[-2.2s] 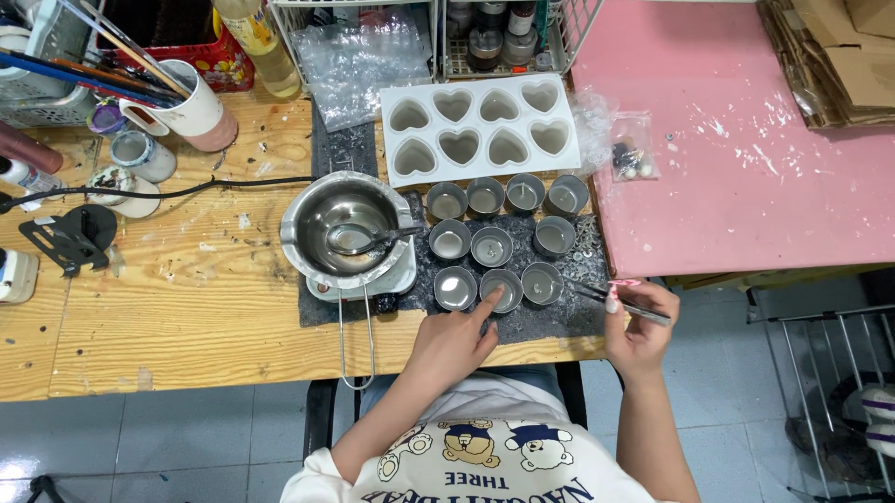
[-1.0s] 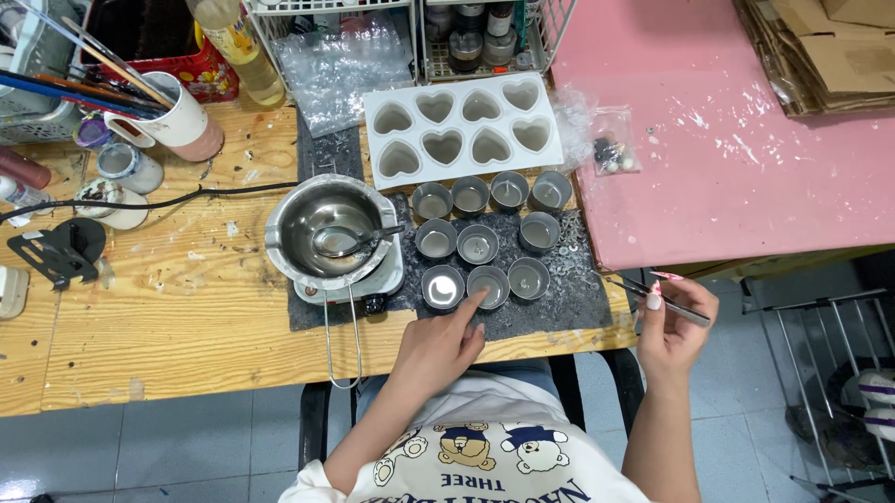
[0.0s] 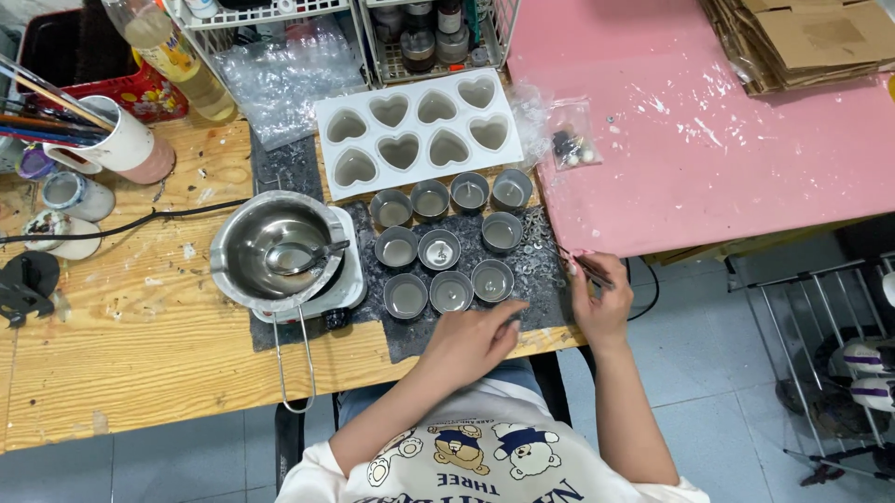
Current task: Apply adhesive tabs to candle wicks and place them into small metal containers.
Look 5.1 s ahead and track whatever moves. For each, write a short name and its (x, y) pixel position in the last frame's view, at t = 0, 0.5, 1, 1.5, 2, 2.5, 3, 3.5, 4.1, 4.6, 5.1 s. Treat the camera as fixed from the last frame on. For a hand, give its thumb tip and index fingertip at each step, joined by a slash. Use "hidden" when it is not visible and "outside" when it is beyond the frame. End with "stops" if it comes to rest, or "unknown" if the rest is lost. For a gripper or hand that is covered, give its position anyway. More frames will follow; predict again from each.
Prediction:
metal tweezers: (590, 274) (586, 249) (592, 268) (592, 292) (605, 302) (605, 297) (589, 328) (591, 323) (586, 330) (580, 325) (565, 340)
small candle wick with metal tab: hidden hidden hidden (547, 279) (546, 277) (543, 289) (533, 285) (530, 287) (513, 303) (506, 307) (499, 308)
left hand: (517, 328)/(524, 305) (550, 332)/(531, 282) (551, 328)/(529, 277) (553, 323)/(529, 275) (541, 300)/(547, 287) (533, 305)/(536, 292) (524, 292)/(538, 295) (518, 299)/(529, 285) (503, 312)/(512, 298) (492, 319)/(499, 302) (489, 318)/(496, 302)
right hand: (577, 266)/(591, 255) (576, 246)/(593, 232) (586, 266)/(601, 247) (586, 294)/(598, 276) (603, 296)/(635, 294) (615, 293)/(631, 285) (585, 323)/(616, 330) (590, 320)/(622, 319) (586, 329)/(623, 323) (575, 326)/(610, 313) (562, 336)/(574, 335)

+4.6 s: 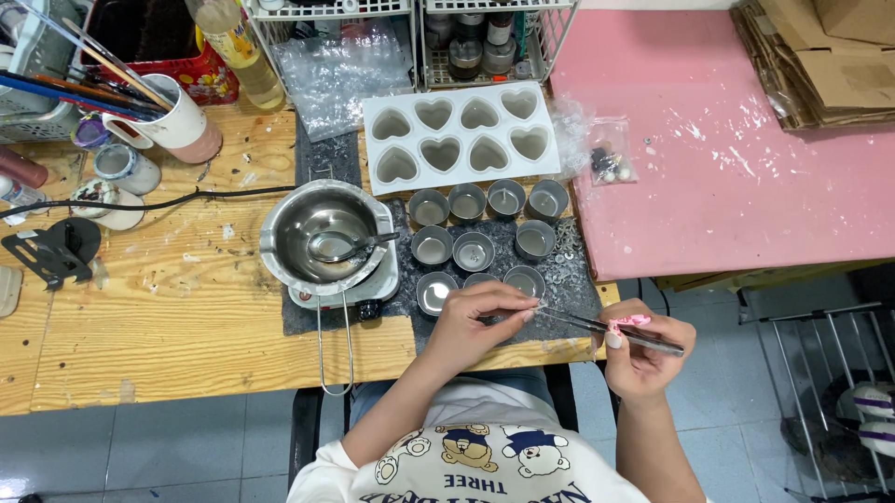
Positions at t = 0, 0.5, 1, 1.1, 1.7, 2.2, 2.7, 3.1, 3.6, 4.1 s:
metal tweezers: (613, 330) (598, 343) (597, 333) (596, 331) (595, 324) (592, 324) (574, 322) (543, 320) (522, 322) (474, 312)
small candle wick with metal tab: (540, 306) (534, 306) (527, 312) (526, 311) (525, 307) (521, 307) (501, 307) (475, 311) (466, 320) (438, 297)
left hand: (525, 317)/(534, 300) (522, 316)/(530, 301) (509, 321)/(525, 305) (508, 321)/(524, 306) (512, 316)/(527, 297) (511, 315)/(523, 294) (499, 320)/(506, 296) (461, 330)/(462, 296) (459, 335)/(464, 314) (446, 337)/(432, 292)
right hand: (607, 331)/(645, 320) (594, 339)/(608, 338) (588, 331)/(613, 322) (587, 330)/(616, 320) (589, 324)/(620, 312) (584, 326)/(608, 315) (570, 322)/(584, 312) (538, 322)/(546, 316) (519, 326)/(521, 314) (468, 314)/(465, 306)

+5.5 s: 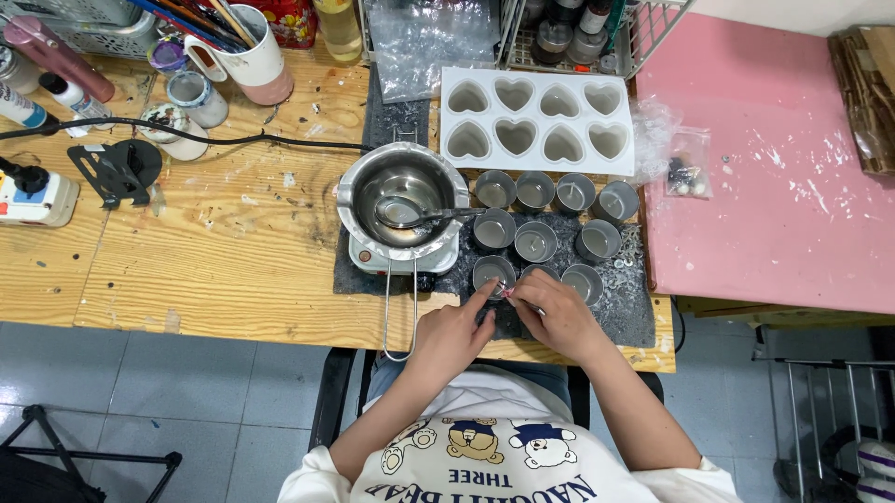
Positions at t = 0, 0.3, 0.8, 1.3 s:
metal tweezers: (529, 302) (528, 302) (532, 302) (686, 305)
right hand: (512, 303)/(515, 292) (512, 303)/(516, 290) (517, 306)/(523, 291) (668, 297)/(704, 291)

